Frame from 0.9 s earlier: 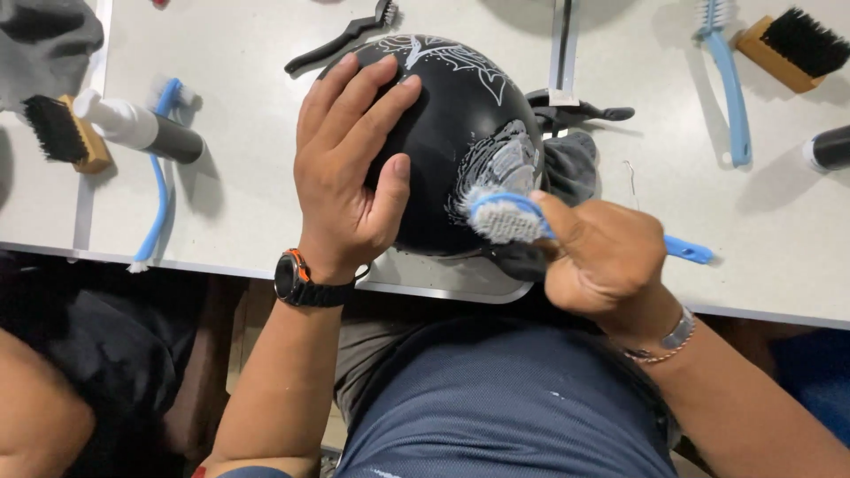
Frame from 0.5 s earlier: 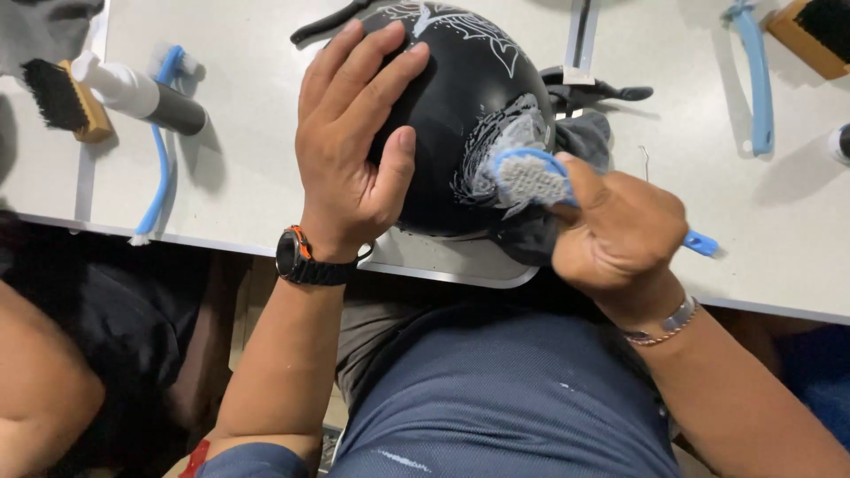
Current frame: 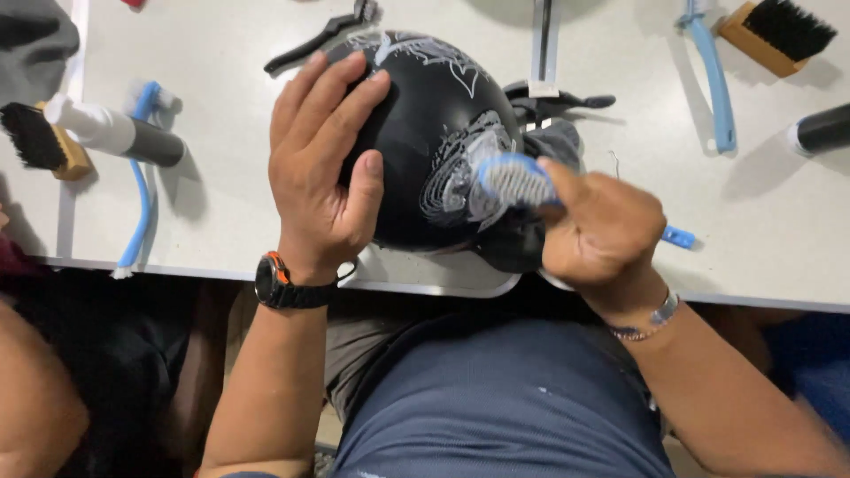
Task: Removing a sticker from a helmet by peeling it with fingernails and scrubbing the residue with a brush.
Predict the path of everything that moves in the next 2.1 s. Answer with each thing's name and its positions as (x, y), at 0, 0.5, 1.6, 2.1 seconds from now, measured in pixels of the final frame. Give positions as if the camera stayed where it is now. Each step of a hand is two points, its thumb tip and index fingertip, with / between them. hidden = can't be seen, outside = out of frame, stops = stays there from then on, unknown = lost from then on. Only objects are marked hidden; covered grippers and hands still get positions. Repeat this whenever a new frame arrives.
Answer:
blue scrub brush with oval head: (547, 187) (698, 159) (673, 177) (673, 177)
gray cloth: (547, 154) (547, 154) (569, 213) (481, 175)
left hand: (373, 150)/(380, 81) (371, 152)/(377, 83) (339, 130)/(345, 64) (351, 129)/(361, 64)
right hand: (570, 191)/(549, 165) (701, 174)/(701, 141) (638, 278)/(655, 262) (438, 270)/(415, 264)

